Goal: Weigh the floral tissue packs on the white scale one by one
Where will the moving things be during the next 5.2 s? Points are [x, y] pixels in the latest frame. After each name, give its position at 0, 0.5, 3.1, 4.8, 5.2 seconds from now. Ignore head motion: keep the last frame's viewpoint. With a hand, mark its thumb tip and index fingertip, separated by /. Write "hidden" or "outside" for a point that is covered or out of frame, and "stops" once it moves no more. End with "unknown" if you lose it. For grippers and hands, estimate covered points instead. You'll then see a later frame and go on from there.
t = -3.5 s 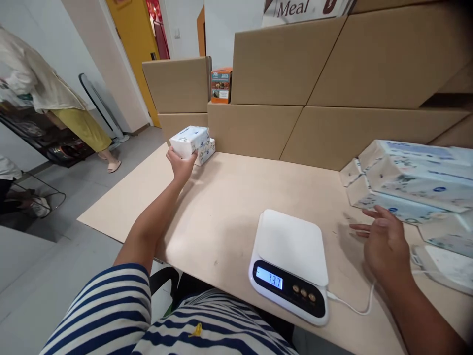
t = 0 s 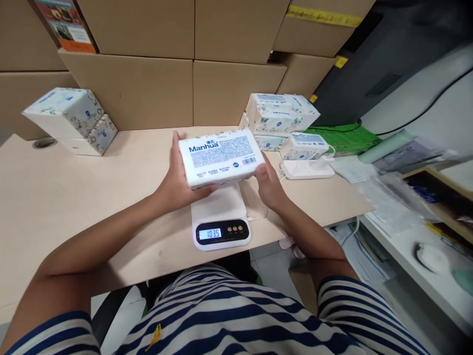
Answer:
floral tissue pack: [221, 160] [221, 173] [234, 173] [156, 126] [138, 151]
left hand: [214, 192]/[175, 127] [212, 197]/[193, 146] unknown
right hand: [259, 159]/[238, 149] [269, 168]/[246, 152] [272, 157]/[250, 154] [153, 141]/[141, 103] [110, 147]/[132, 136]

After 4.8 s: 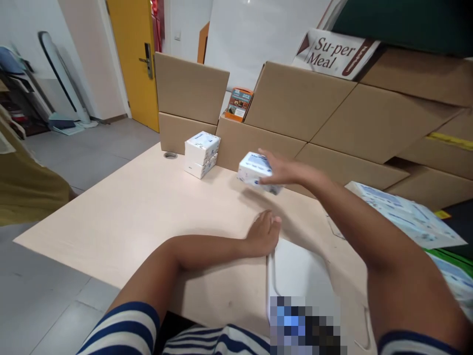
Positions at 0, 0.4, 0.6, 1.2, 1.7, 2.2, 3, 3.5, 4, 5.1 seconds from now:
floral tissue pack: [259, 171] [228, 180] [223, 180] [217, 171] [224, 165] stops
floral tissue pack: [406, 222] [406, 222] [406, 222] [406, 222] [406, 222] [406, 222] [416, 207] [414, 188] [332, 252] [325, 253]
left hand: [277, 217]/[276, 215] [284, 225]/[280, 223] [286, 232]/[280, 220] [286, 236]/[280, 218] [276, 225]/[274, 214] [280, 222]/[274, 210] [394, 201]/[375, 201] unknown
right hand: [256, 182]/[257, 151] [216, 171]/[229, 168] [213, 184]/[221, 169] [207, 179]/[212, 163] [228, 175]/[232, 157] [348, 190]/[381, 180] [434, 211]/[440, 220] outside/[450, 181] [382, 257]/[375, 227] [446, 263]/[387, 246]

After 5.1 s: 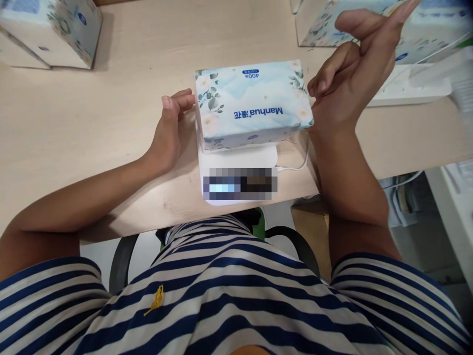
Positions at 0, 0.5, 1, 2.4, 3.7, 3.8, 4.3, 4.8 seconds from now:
floral tissue pack: [253, 103] [253, 103] [251, 108] outside outside stops
floral tissue pack: [329, 25] [329, 25] [329, 25] [329, 25] [329, 25] [329, 25] [329, 25] outside
right hand: outside/[332, 29] outside/[322, 35] [367, 30]/[291, 44] [283, 58]/[289, 33] [274, 69]/[307, 28] [273, 67]/[305, 27] outside [272, 45]/[287, 6]

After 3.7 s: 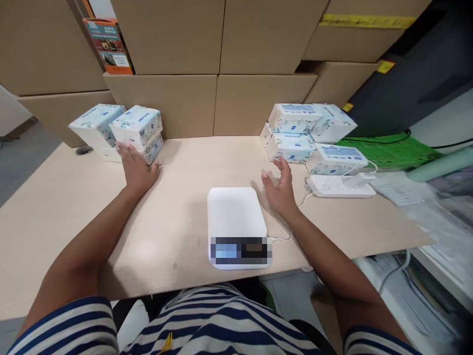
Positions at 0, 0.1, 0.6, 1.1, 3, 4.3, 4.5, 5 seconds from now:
floral tissue pack: [291, 148] [291, 148] [291, 148] [281, 144] [236, 197] [248, 188] stops
left hand: [162, 163]/[126, 146] [161, 160]/[125, 144] [154, 160]/[115, 143] [163, 164]/[148, 148] [197, 235]/[194, 188] [182, 170]/[185, 160] stops
right hand: [262, 174]/[278, 157] [262, 173]/[277, 157] [292, 138]/[297, 134] [261, 160]/[267, 145] [256, 239]/[273, 173] [344, 171]/[309, 150] [339, 164]/[309, 150] [327, 163]/[310, 149]

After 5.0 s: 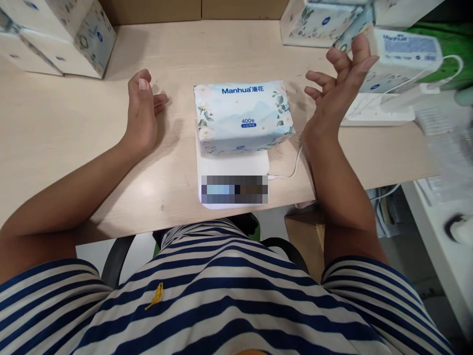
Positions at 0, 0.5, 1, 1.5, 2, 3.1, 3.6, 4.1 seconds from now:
floral tissue pack: [243, 116] [243, 116] [246, 134] [241, 133] [42, 151] [24, 94] stops
left hand: [138, 81]/[149, 76] [163, 100]/[157, 77] [219, 185]/[194, 91] [216, 173]/[194, 101] [50, 173]/outside unknown
right hand: [377, 60]/[353, 39] [359, 59]/[338, 45] [315, 82]/[318, 54] [315, 85]/[353, 45] [315, 96]/[355, 47] [320, 82]/[354, 35] [281, 89]/[294, 44] [291, 117]/[390, 23]

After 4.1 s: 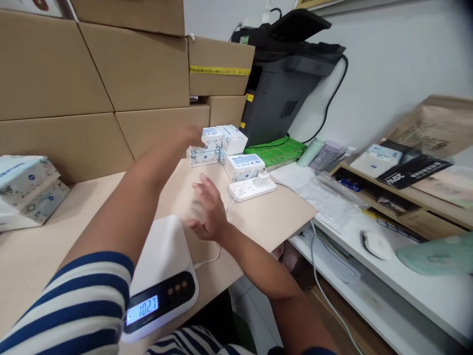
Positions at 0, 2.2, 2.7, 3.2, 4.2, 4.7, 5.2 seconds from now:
floral tissue pack: [208, 138] [171, 235] [165, 235] [164, 237] [168, 236] [167, 235] [155, 273]
left hand: [209, 147]/[202, 129] [124, 249]/[156, 215] [104, 256]/[132, 213] [108, 246]/[137, 212] [111, 220]/[142, 210] [109, 229]/[139, 210] [67, 323]/[119, 235]
right hand: [183, 228]/[192, 192] [200, 227]/[178, 193] [201, 218]/[185, 194] [197, 219]/[177, 198] [190, 218]/[182, 191] [179, 223]/[184, 186] [171, 280]/[183, 213]

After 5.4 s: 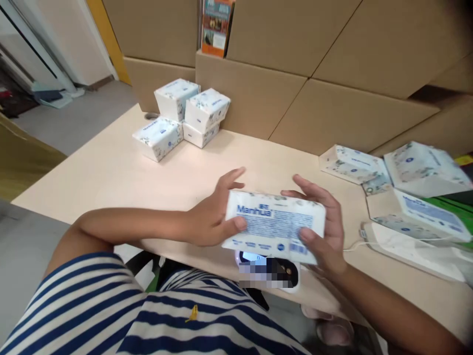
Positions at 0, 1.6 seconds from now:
right hand: [295, 231]/[310, 188] [312, 197]/[353, 181]

